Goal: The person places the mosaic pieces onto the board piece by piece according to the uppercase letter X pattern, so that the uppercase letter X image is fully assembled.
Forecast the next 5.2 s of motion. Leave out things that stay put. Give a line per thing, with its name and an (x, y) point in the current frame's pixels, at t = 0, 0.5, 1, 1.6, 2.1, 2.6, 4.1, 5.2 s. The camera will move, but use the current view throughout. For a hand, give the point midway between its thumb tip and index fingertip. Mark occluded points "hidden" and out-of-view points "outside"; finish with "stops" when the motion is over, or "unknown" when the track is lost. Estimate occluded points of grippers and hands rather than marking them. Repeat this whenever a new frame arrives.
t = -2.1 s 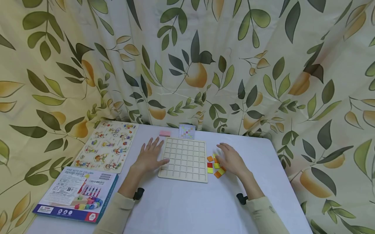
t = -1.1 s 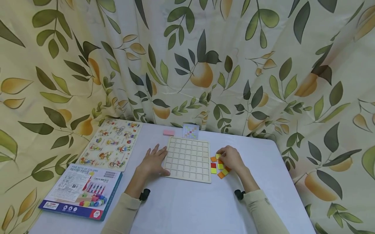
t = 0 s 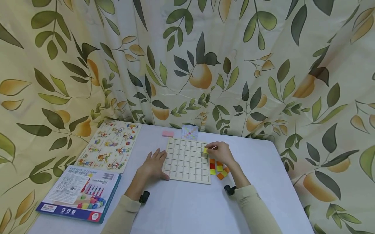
yellow square mosaic tile: (205, 150) (199, 149) (192, 147) (183, 148) (180, 146) stops
right hand: (213, 149) (206, 146) (200, 145) (192, 145) (187, 144) (185, 143) (198, 145) (223, 163)

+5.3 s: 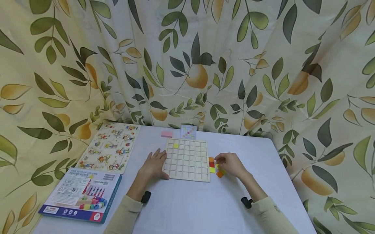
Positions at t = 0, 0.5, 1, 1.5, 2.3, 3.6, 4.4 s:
yellow square mosaic tile: (219, 166) (218, 166) (217, 166) (217, 167) (217, 166) (196, 155) (185, 151)
right hand: (223, 163) (224, 166) (224, 166) (223, 166) (224, 162) (203, 151) (193, 146)

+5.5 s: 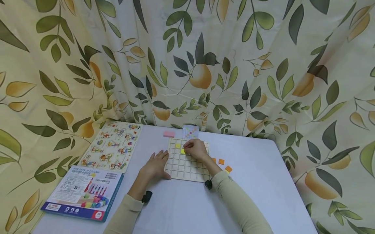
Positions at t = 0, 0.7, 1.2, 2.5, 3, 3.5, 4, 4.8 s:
red square mosaic tile: (214, 166) (214, 166) (214, 166) (214, 167) (214, 167) (214, 163) (206, 159) (196, 157)
right hand: (191, 148) (200, 149) (213, 155) (221, 164) (222, 164) (222, 160) (214, 156) (204, 154)

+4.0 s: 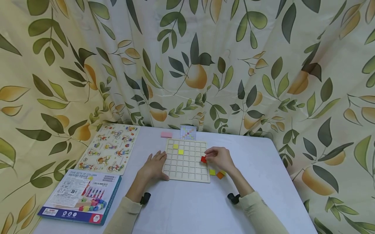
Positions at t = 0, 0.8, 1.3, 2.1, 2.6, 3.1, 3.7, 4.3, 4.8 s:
red square mosaic tile: (203, 159) (193, 157) (189, 157) stops
right hand: (212, 156) (202, 154) (197, 153) (194, 155) (197, 156) (207, 155) (218, 161) (220, 170) (219, 169)

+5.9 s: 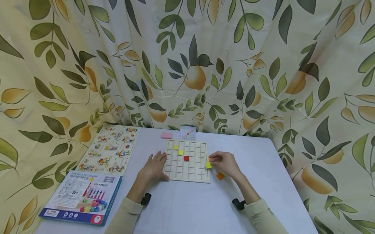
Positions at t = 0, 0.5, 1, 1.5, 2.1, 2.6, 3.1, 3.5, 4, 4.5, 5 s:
yellow square mosaic tile: (209, 165) (200, 164) (195, 164) (192, 164) stops
right hand: (217, 161) (208, 159) (203, 158) (200, 159) (200, 160) (209, 159) (225, 165) (230, 171) (229, 172) (231, 170) (229, 165)

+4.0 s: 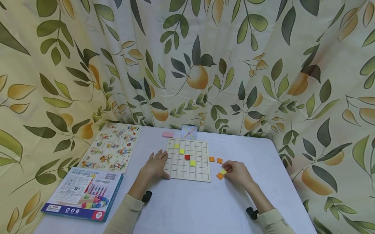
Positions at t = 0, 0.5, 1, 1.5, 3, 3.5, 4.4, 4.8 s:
yellow square mosaic tile: (223, 172) (223, 172) (222, 169) (213, 166) (199, 168) stops
right hand: (230, 171) (231, 169) (230, 165) (222, 162) (207, 164) (206, 165) (222, 160) (230, 162)

